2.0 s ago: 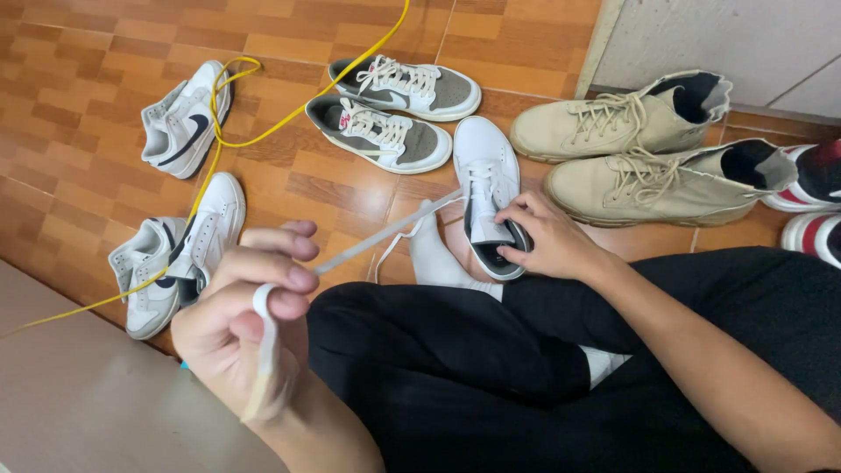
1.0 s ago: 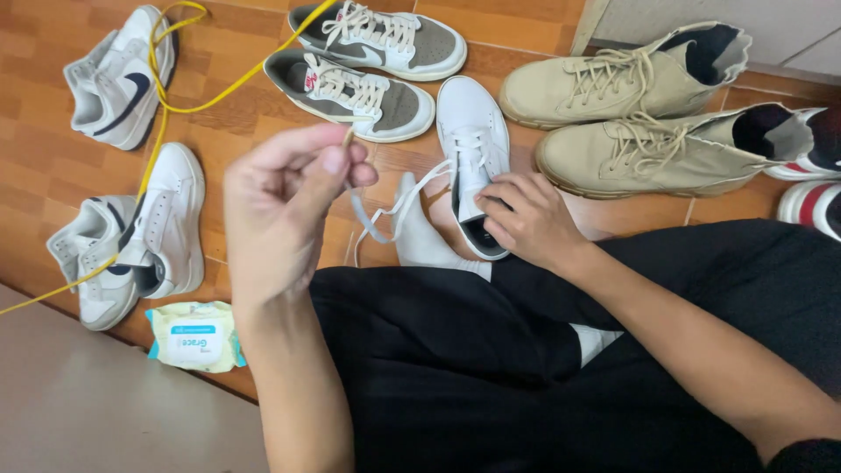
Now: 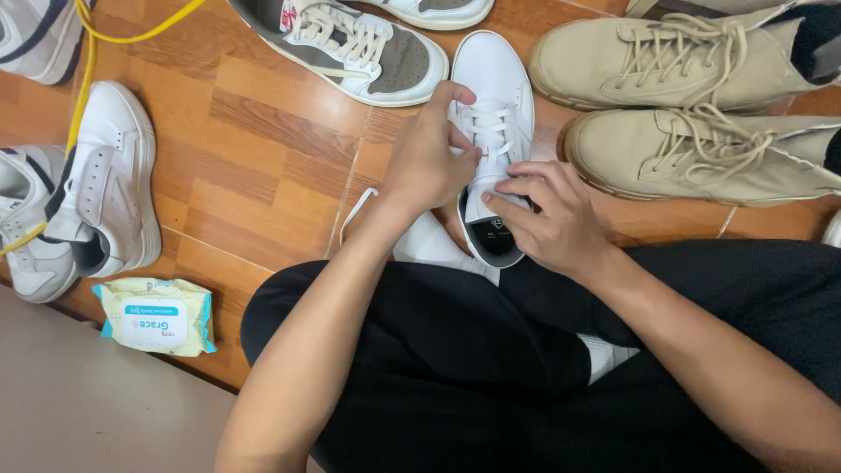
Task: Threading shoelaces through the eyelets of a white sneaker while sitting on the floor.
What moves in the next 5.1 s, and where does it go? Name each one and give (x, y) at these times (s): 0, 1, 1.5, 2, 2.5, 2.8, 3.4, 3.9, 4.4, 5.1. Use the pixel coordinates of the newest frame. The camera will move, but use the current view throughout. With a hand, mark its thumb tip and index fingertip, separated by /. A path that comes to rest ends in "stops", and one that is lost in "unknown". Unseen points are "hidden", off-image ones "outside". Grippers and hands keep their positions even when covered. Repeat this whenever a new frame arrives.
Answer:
left hand: (470, 157)/(469, 107) (469, 156)/(468, 123) (478, 151)/(464, 127) (482, 151)/(483, 121) (478, 151)/(482, 124) (477, 153)/(477, 136) (475, 152)/(481, 144) (470, 156)/(483, 156) (466, 165)/(471, 164) (474, 163)/(480, 145)

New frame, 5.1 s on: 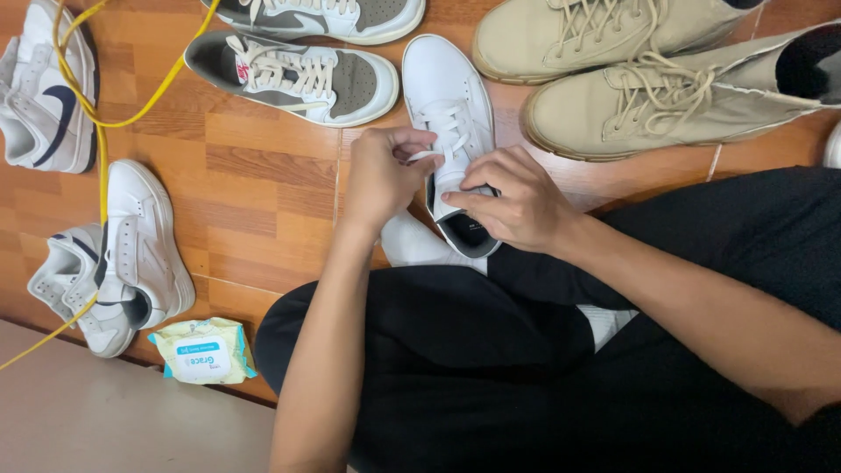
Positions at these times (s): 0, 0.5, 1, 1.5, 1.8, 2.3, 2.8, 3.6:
white flat shoelace: (428, 154) (431, 141) (438, 143) (450, 146) (454, 138) (378, 199) (373, 200) (455, 139)
left hand: (433, 160)/(435, 141) (429, 156)/(431, 127) (441, 154)/(449, 131) (456, 162)/(456, 156) (455, 160)/(454, 155) (463, 168)/(448, 153) (450, 165)/(450, 156) (459, 174)/(455, 165)
right hand: (460, 198)/(446, 201) (458, 204)/(449, 202) (458, 203)/(445, 203) (454, 205)/(452, 207) (456, 207)/(455, 209) (454, 212)/(464, 215) (469, 179)/(466, 174) (472, 173)/(473, 152)

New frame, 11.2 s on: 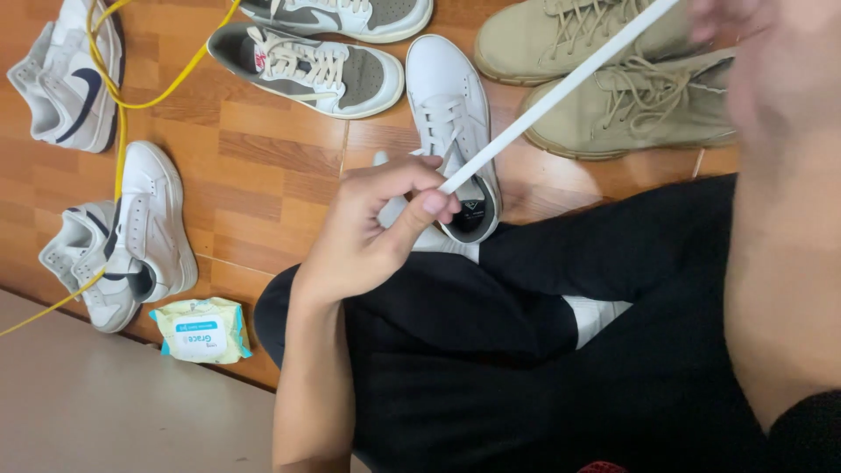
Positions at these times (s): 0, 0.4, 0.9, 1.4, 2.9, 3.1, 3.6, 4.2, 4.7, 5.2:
white flat shoelace: (506, 137) (396, 397) (329, 472) (392, 176) (374, 174) (373, 175) (376, 174) (377, 174) (381, 172) (456, 135)
left hand: (446, 194)/(453, 213) outside/(400, 456) outside (386, 167)/(387, 165) (447, 149)/(446, 153) (448, 149)/(448, 153) (451, 148)/(446, 152) (453, 142)/(452, 149) (453, 143)/(452, 147) (449, 149)/(442, 147)
right hand: outside (473, 279)/(465, 274) (494, 177)/(489, 179) (467, 168)/(469, 155) (475, 154)/(462, 135) (477, 154)/(464, 137) (482, 151)/(464, 137) (477, 161)/(468, 132) (475, 134)/(466, 125) (477, 127)/(475, 129)

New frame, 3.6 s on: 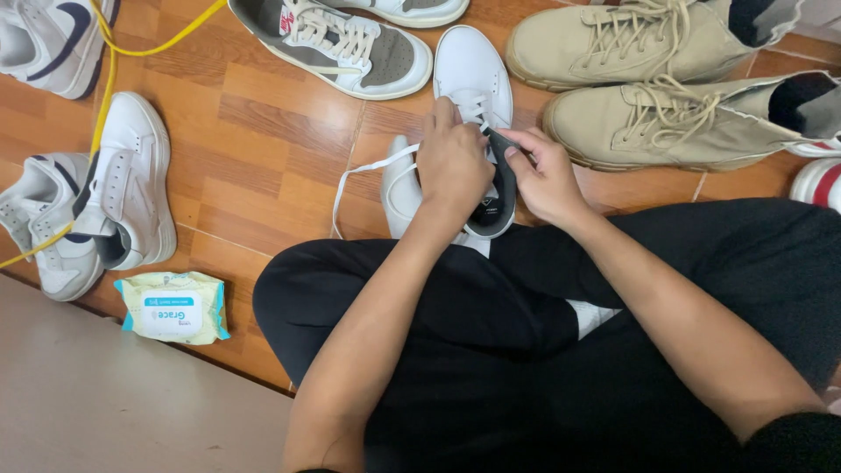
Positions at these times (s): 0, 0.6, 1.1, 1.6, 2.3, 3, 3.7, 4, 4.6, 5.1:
white flat shoelace: (399, 158) (400, 158) (402, 157) (482, 130) (480, 150) (497, 127) (479, 122) (477, 121) (475, 121) (483, 119)
left hand: (479, 141)/(473, 145) (482, 135)/(478, 143) (482, 136)/(478, 141) (476, 142)/(468, 140) (466, 130)/(460, 141) (450, 103)/(442, 134) (468, 116)/(469, 119) (469, 117)/(470, 120) (466, 116)/(466, 122) (475, 117)/(475, 124)
right hand: (510, 148)/(493, 132) (501, 158)/(495, 128) (503, 131)/(493, 121) (503, 125)/(500, 126) (505, 123)/(500, 132) (582, 77)/(582, 91) (515, 119)/(514, 137) (525, 116)/(508, 143) (504, 125)/(507, 155) (494, 122)/(497, 132)

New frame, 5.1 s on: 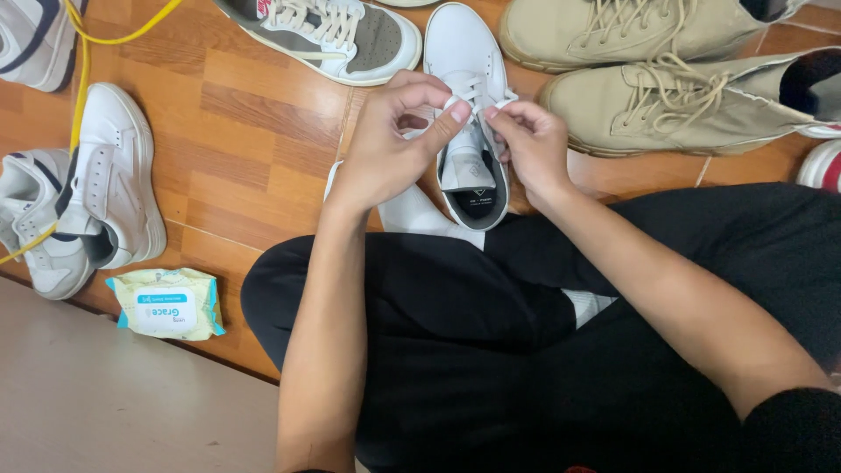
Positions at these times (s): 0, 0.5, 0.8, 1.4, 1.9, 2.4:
white low-top sneaker with dark lining: (468, 114) (479, 117) stops
white flat shoelace: (476, 108) (502, 116) (502, 114) (500, 109) (514, 109) (515, 100)
left hand: (465, 109)/(466, 116) (471, 119)/(465, 125) (481, 117)/(474, 123) (483, 118)/(480, 125) (507, 147)/(487, 142) (499, 124)/(488, 138)
right hand: (489, 109)/(493, 120) (555, 82)/(554, 98) (564, 70)/(559, 83) (511, 101)/(517, 118) (590, 58)/(588, 71) (515, 94)/(523, 125)

